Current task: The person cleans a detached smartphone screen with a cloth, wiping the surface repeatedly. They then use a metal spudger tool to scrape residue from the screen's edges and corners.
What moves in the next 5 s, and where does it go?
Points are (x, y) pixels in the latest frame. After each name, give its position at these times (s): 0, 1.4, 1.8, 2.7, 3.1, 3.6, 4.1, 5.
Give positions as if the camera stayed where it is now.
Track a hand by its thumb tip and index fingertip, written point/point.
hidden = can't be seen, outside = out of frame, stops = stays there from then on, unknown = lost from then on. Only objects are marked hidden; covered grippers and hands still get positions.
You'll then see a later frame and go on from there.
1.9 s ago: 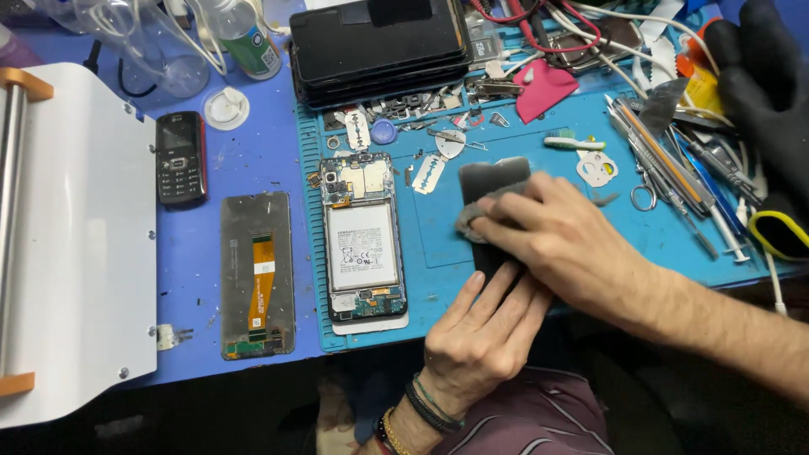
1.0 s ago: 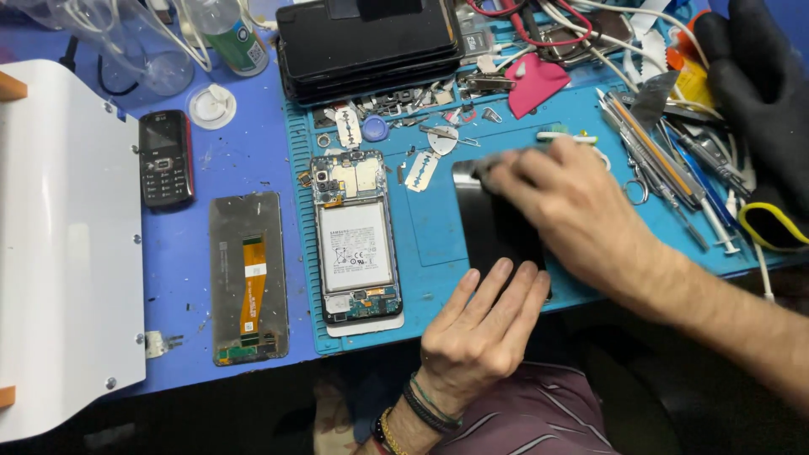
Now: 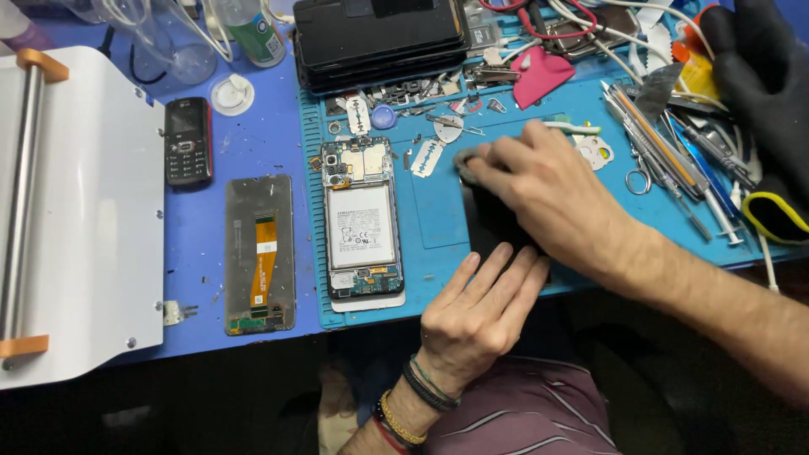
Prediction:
grey cleaning cloth: (466, 164) (493, 245) (495, 231) (529, 204) (506, 235) (533, 238) (544, 242) (554, 245)
black glossy phone screen: (498, 221) (495, 204) (496, 204) (495, 214) (495, 204) stops
left hand: (527, 282)/(542, 257) (511, 287)/(527, 281) (508, 293)/(523, 286) (503, 292)/(514, 295) (505, 296)/(501, 312) stops
right hand: (494, 203)/(463, 179) (527, 260)/(483, 235) (520, 264)/(487, 239) (546, 248)/(513, 215) (535, 250)/(497, 221) (560, 264)/(522, 225) (561, 267)/(528, 226) (557, 296)/(525, 253)

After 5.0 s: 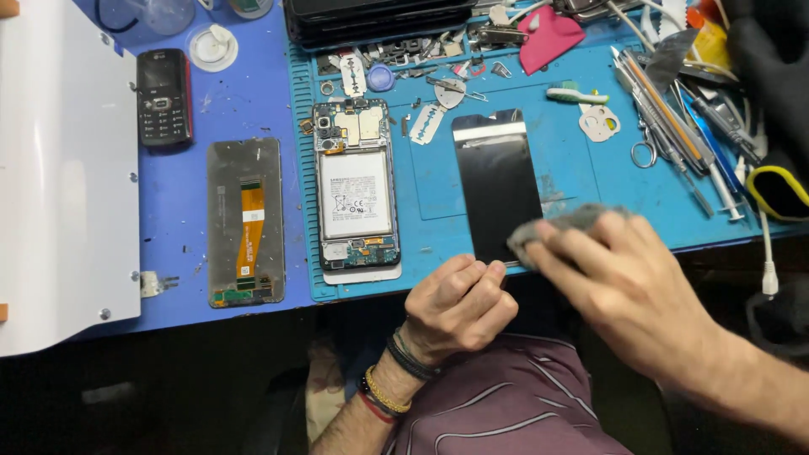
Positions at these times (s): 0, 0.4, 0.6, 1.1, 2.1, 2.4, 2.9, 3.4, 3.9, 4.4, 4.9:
grey cleaning cloth: (556, 227) (521, 194) (525, 228) (510, 199) (650, 187) (650, 187) (650, 187) (600, 166) (654, 287) (550, 207) (495, 204)
left hand: (504, 274)/(499, 294) (500, 275)/(495, 297) (499, 275)/(496, 295) (503, 278)/(499, 297) (500, 274)/(501, 292) (500, 270)/(500, 290) (500, 273)/(500, 293) (506, 278)/(499, 299) (530, 299)/(523, 286) (493, 280)/(500, 268) (493, 286)/(502, 277)
right hand: (556, 279)/(527, 235) (547, 230)/(521, 196) (548, 248)/(513, 206) (525, 223)/(500, 185) (746, 46)/outside (741, 44)/outside (739, 51)/outside (616, 198)/(614, 163) (636, 290)/(655, 260) (592, 228)/(552, 205) (525, 240)/(481, 207)

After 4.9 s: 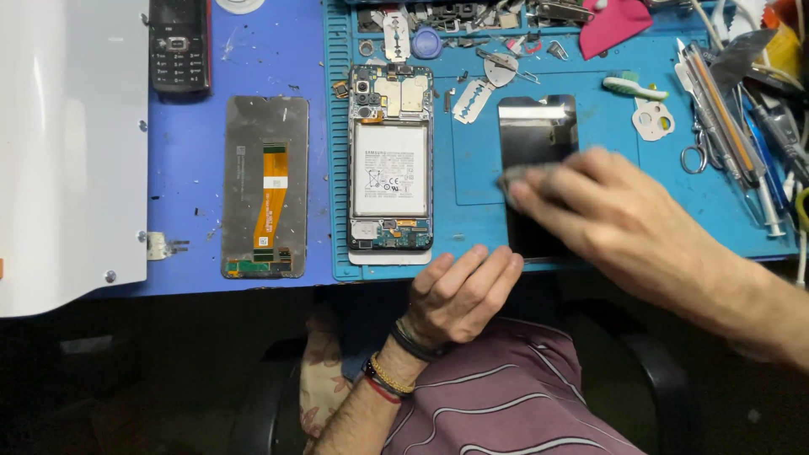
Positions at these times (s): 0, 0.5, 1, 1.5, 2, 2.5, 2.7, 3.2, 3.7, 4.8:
grey cleaning cloth: (525, 181) (509, 233) (517, 243) (529, 243) (549, 233) (545, 241) (594, 272) (547, 317) (530, 309) (524, 325)
black glossy phone screen: (541, 164) (533, 173) (538, 166) (535, 170) (546, 170) (546, 176) (544, 184) stops
left hand: (509, 266)/(521, 258) (504, 267)/(515, 254) (506, 257)/(499, 256) (518, 254)/(495, 243) (509, 257)/(504, 247) (513, 251)/(506, 246) (531, 278)/(508, 238) (556, 325)/(533, 319) (531, 317)/(519, 298) (531, 339)/(500, 317)
right hand: (553, 222)/(510, 182) (568, 257)/(499, 225) (569, 268)/(510, 242) (562, 269)/(512, 254) (571, 281)/(526, 261) (561, 289)/(515, 275) (598, 294)/(570, 269) (570, 333)/(572, 314) outside outside

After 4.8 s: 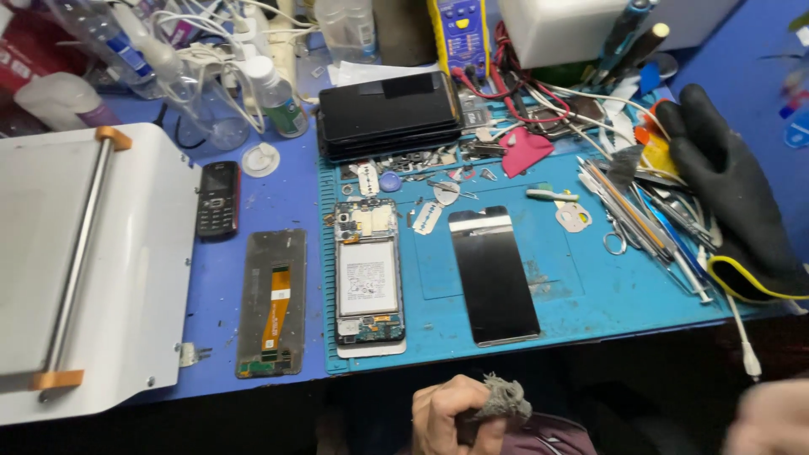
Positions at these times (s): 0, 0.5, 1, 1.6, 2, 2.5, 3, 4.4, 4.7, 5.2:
grey cleaning cloth: (501, 402) (503, 405) (520, 395) (545, 406) (519, 415) (445, 424) (375, 436) (353, 425) (360, 420) (473, 396)
clear plastic spray bottle: (205, 107) (205, 107) (205, 107) (205, 107) (205, 107) (202, 122) hidden (199, 125) (194, 116) (194, 116)
left hand: (507, 415)/(479, 396) (519, 426)/(500, 383) (510, 416)/(478, 396) (532, 412)/(515, 405) (511, 420)/(497, 407) (461, 437)/(438, 415) (356, 428)/(351, 415) (325, 427)/(345, 395) (333, 422)/(359, 388) (447, 396)/(465, 372)
right hand: (673, 129)/(669, 104) (529, 414)/(520, 396) (546, 415)/(568, 403) (548, 420)/(581, 411) (539, 374)/(536, 342) (194, 93)/(210, 59) unknown

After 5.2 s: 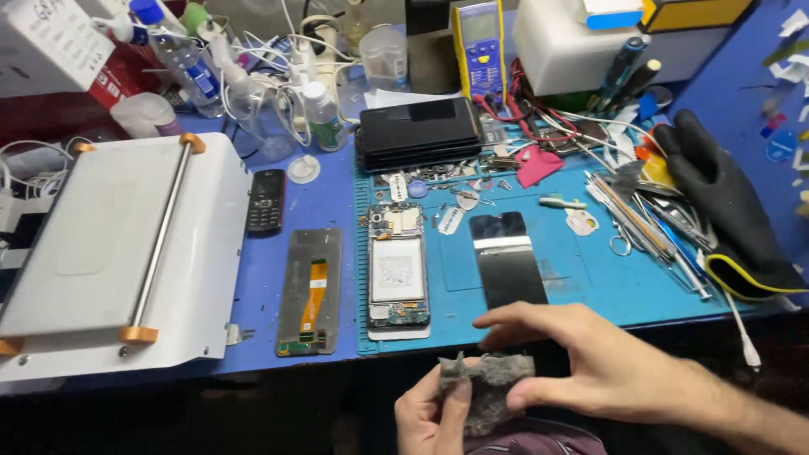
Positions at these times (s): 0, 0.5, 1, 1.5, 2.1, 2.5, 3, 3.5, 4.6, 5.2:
grey cleaning cloth: (490, 387) (601, 389) (598, 295) (543, 297) (535, 309) (529, 300) (524, 303) (524, 281) (500, 258) (520, 268)
left hand: (467, 385)/(483, 366) (573, 378)/(557, 338) (537, 336)/(541, 319) (541, 340)/(550, 330) (534, 358)/(539, 361) (535, 358)/(543, 356) (532, 357)/(540, 356) (530, 354)/(536, 365) (525, 349)/(522, 363) (532, 356)/(529, 370)
right hand: (512, 408)/(479, 329) (619, 400)/(623, 399) (609, 302)/(590, 289) (575, 338)/(535, 294) (562, 333)/(527, 302) (537, 331)/(505, 306) (538, 339)/(507, 310) (527, 312)/(497, 289) (500, 282)/(478, 263) (537, 294)/(505, 269)

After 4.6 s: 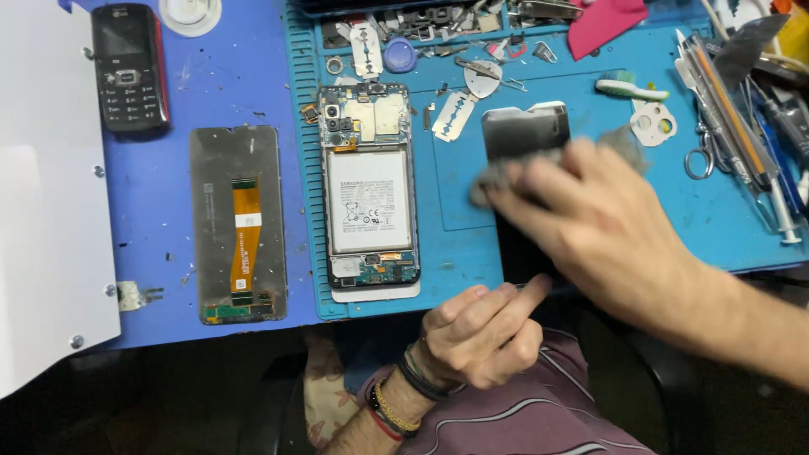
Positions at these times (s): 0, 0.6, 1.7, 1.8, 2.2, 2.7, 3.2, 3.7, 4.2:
grey cleaning cloth: (518, 174) (544, 189) (526, 116) (523, 171) (530, 123) (530, 118) (535, 129) (537, 187) (542, 209)
black glossy phone screen: (528, 190) (543, 178) (537, 201) (533, 200) (543, 200) (545, 201) (544, 197) (542, 171) (542, 178)
right hand: (511, 212)/(481, 179) (562, 230)/(521, 191) (546, 140)/(513, 107) (532, 210)/(488, 173) (571, 145)/(525, 117) (566, 134)/(522, 108) (563, 154)/(524, 129) (553, 220)/(517, 185) (543, 250)/(504, 209)

